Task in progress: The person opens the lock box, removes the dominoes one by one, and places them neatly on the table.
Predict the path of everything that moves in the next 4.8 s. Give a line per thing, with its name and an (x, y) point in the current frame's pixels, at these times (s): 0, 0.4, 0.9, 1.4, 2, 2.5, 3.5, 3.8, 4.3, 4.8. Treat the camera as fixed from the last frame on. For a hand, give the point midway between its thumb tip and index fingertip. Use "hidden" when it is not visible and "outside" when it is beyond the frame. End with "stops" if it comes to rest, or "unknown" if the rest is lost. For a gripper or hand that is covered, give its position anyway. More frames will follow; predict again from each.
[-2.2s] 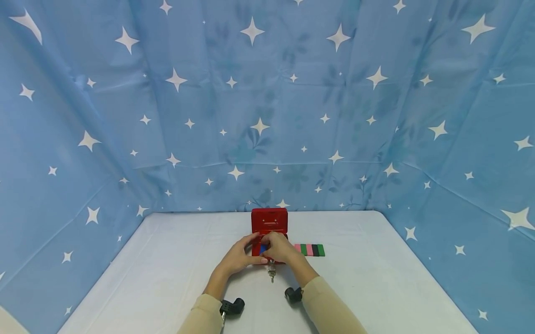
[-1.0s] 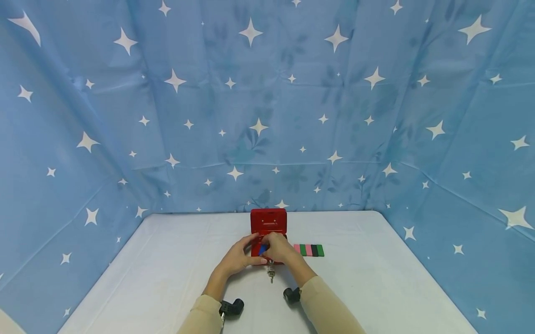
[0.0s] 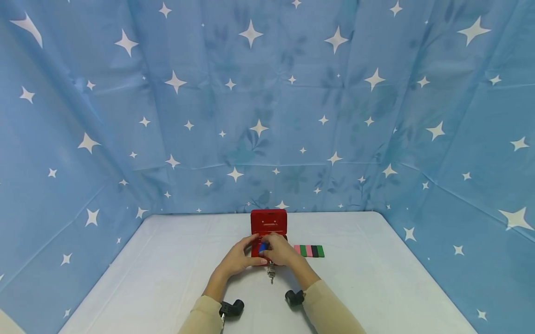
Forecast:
blue domino: (262, 248) (263, 245) (264, 243) (265, 241) (267, 239) (270, 239) (277, 238) (279, 239) (281, 239) (285, 238)
right hand: (264, 249) (265, 246) (266, 244) (266, 241) (269, 240) (272, 239) (279, 238) (281, 240) (283, 241) (287, 240)

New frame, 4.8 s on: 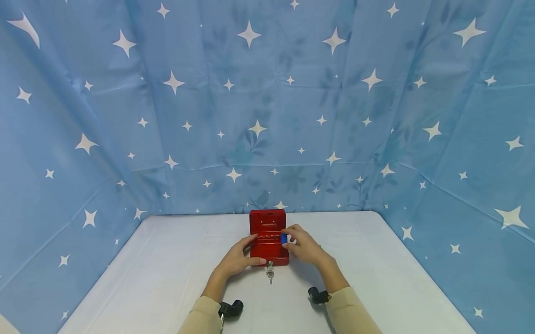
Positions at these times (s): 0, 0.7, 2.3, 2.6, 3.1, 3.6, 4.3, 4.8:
blue domino: (284, 238) (292, 237) (301, 238) (304, 239) (308, 239) (310, 239) (312, 240) (314, 242)
right hand: (286, 240) (294, 237) (304, 240) (306, 240) (311, 240) (313, 239) (315, 241) (317, 243)

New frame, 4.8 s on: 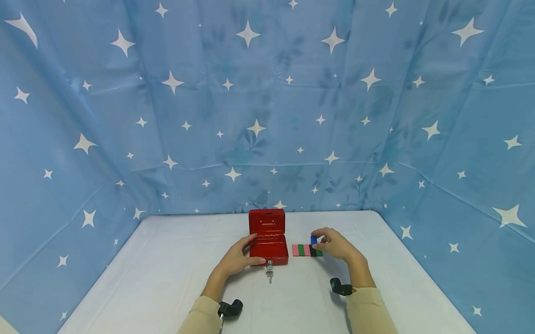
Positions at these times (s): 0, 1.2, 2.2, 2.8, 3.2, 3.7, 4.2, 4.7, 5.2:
blue domino: (313, 241) (319, 243) (322, 243) (322, 245) (323, 247) stops
right hand: (317, 242) (321, 245) (325, 246) (326, 247) (327, 248) stops

